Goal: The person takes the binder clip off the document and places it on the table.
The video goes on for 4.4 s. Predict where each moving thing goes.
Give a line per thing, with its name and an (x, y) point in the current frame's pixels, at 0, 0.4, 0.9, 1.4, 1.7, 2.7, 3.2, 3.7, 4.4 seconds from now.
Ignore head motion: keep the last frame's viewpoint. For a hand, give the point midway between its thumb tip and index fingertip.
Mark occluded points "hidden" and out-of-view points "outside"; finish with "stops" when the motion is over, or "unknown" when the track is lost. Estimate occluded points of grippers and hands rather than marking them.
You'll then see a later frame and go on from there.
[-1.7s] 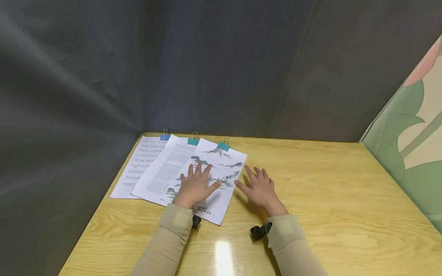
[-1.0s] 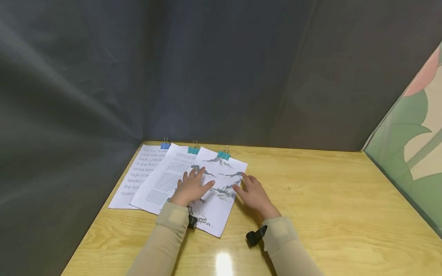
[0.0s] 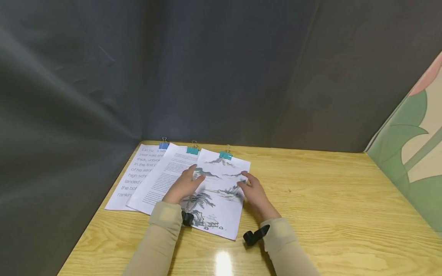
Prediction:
landscape painting paper stack: (216, 192) (220, 193) (227, 198) (239, 200) (244, 202) (252, 209) (257, 210) (256, 210) (253, 207)
teal binder clip: (226, 155) (228, 156) (237, 159) (245, 162) (248, 163) (254, 167) (256, 168) (259, 165) (264, 166)
left hand: (204, 170) (207, 171) (212, 172) (219, 173) (223, 176) (234, 168) (237, 169) (239, 170) (243, 173)
right hand: (245, 177) (260, 175) (263, 177) (273, 179) (279, 181) (287, 189) (291, 190) (287, 176) (273, 158)

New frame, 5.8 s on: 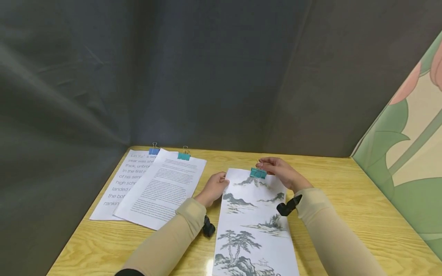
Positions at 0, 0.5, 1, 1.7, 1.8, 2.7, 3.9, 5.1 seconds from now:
landscape painting paper stack: (256, 219) (256, 219) (256, 220) (265, 217) (266, 215) (282, 210) (299, 208) (300, 211)
teal binder clip: (258, 172) (258, 172) (270, 154) (300, 168) (303, 170) (328, 185) (331, 190) (327, 192)
left hand: (236, 179) (235, 178) (234, 180) (237, 177) (238, 177) (252, 174) (267, 172) (264, 169)
right hand: (264, 163) (264, 162) (281, 147) (310, 158) (312, 160) (340, 175) (343, 180) (341, 183)

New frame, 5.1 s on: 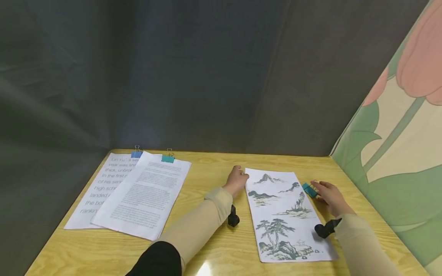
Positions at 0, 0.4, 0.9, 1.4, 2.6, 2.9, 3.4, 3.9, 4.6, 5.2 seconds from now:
small-print text document: (143, 194) (143, 194) (143, 194) (143, 194) (152, 192) (152, 193) (154, 194) (160, 194) (171, 195) (185, 197)
teal binder clip: (168, 158) (168, 158) (168, 158) (168, 158) (168, 158) (168, 159) (169, 159) (172, 158) (181, 159) (191, 161)
left hand: (249, 170) (238, 168) (213, 163) (187, 164) (150, 171) (143, 170) (139, 171) (144, 171) (154, 172) (166, 178)
right hand: (323, 181) (327, 176) (299, 166) (261, 168) (208, 180) (200, 181) (192, 182) (198, 181) (208, 178) (219, 180)

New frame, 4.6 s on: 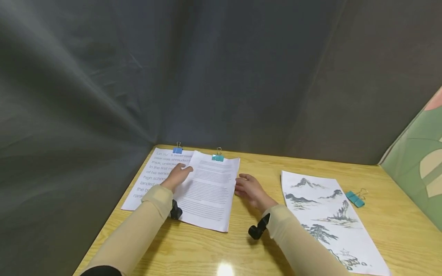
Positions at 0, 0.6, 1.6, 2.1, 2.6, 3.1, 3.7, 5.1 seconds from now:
small-print text document: (209, 189) (223, 193) (240, 198) (246, 198) (251, 201) (254, 201) (255, 204) (254, 207)
teal binder clip: (218, 157) (227, 159) (241, 163) (247, 163) (251, 163) (253, 164) stops
left hand: (193, 167) (204, 173) (224, 177) (228, 169) (231, 167) (234, 171) stops
right hand: (243, 178) (255, 180) (273, 185) (278, 186) (282, 187) (285, 187) (281, 180) (261, 153)

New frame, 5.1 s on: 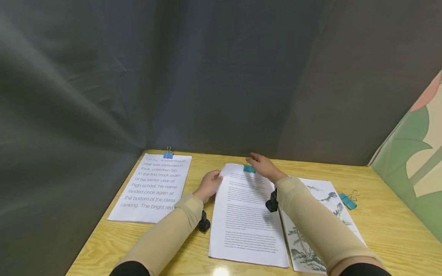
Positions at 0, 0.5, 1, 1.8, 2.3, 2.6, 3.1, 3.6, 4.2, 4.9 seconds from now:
teal binder clip: (249, 168) (250, 167) (249, 167) (249, 165) (256, 158) (258, 161) (259, 165) (256, 168) stops
left hand: (229, 176) (229, 175) (227, 176) (226, 177) (225, 177) (225, 177) (224, 178) (225, 180) (224, 179) (212, 173)
right hand: (254, 156) (255, 155) (253, 158) (254, 158) (264, 150) (266, 153) (269, 156) (265, 159) stops

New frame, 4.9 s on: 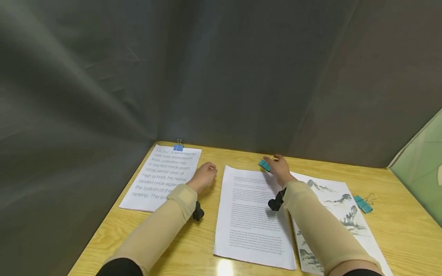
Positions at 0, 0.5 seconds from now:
left hand: (221, 168) (196, 160)

